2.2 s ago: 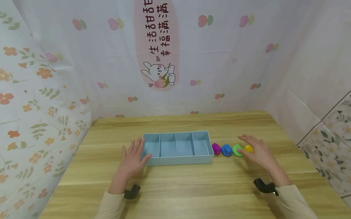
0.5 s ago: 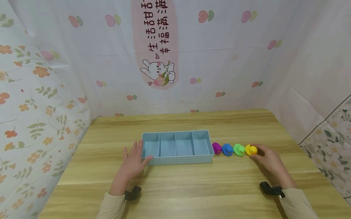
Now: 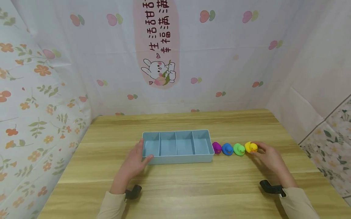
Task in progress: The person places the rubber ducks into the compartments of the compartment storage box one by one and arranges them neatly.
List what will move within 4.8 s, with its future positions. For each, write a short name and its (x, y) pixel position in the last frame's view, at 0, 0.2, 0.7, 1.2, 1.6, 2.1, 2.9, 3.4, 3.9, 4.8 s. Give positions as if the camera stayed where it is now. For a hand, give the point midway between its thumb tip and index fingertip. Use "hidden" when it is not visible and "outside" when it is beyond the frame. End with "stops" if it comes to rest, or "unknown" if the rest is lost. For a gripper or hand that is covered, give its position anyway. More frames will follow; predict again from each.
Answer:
yellow rubber duck: (251, 147) (251, 145) (248, 143) (237, 141) (230, 141) (220, 138) (208, 137) (201, 137) (193, 138) (180, 140)
right hand: (254, 148) (255, 146) (252, 144) (241, 142) (233, 142) (223, 139) (212, 138) (205, 139) (196, 139) (181, 141)

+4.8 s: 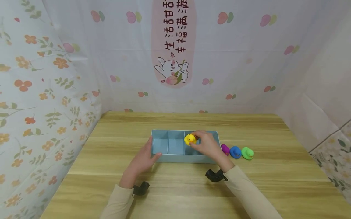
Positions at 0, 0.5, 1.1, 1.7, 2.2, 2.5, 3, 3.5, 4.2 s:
yellow rubber duck: (190, 140) (182, 140) (170, 139) (159, 141) (158, 144) stops
right hand: (191, 141) (183, 142) (171, 141) (161, 143) (159, 146) stops

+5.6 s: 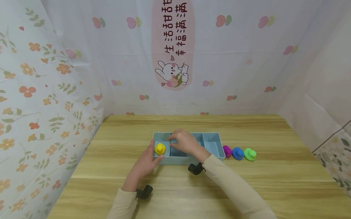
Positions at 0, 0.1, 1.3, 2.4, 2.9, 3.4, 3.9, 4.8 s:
right hand: (170, 144) (172, 144) (194, 141) (225, 140) (239, 142) (250, 143) (252, 150) (253, 154)

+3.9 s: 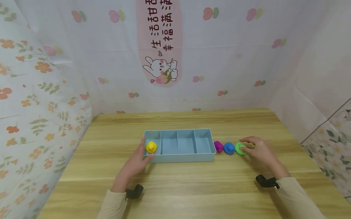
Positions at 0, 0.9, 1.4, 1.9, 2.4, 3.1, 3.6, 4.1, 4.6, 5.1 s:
green rubber duck: (240, 148) (241, 148) (241, 147) (240, 142) (234, 139) (223, 137) (216, 134) (207, 135) (199, 135) (191, 137)
right hand: (243, 145) (244, 149) (245, 147) (243, 142) (238, 140) (228, 138) (220, 135) (210, 136) (202, 137) (193, 137)

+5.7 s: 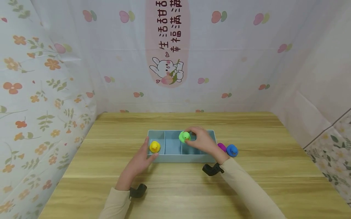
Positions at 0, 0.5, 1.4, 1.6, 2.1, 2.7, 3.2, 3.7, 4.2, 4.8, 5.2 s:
green rubber duck: (184, 137) (175, 139) (172, 145) stops
right hand: (186, 138) (177, 141) (173, 146) (174, 147) (175, 148) (177, 143) (187, 141) (197, 141) (207, 141) (222, 139) (229, 139)

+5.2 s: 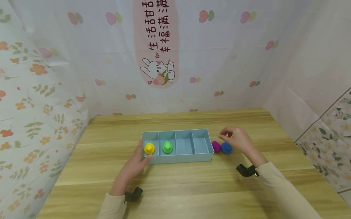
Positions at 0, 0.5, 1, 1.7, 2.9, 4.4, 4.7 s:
blue rubber duck: (227, 148) (227, 148) (227, 148) (227, 147) (217, 135) (188, 139) (186, 140)
right hand: (222, 137) (227, 142) (228, 148) (229, 147) (220, 137) (191, 140) (188, 141)

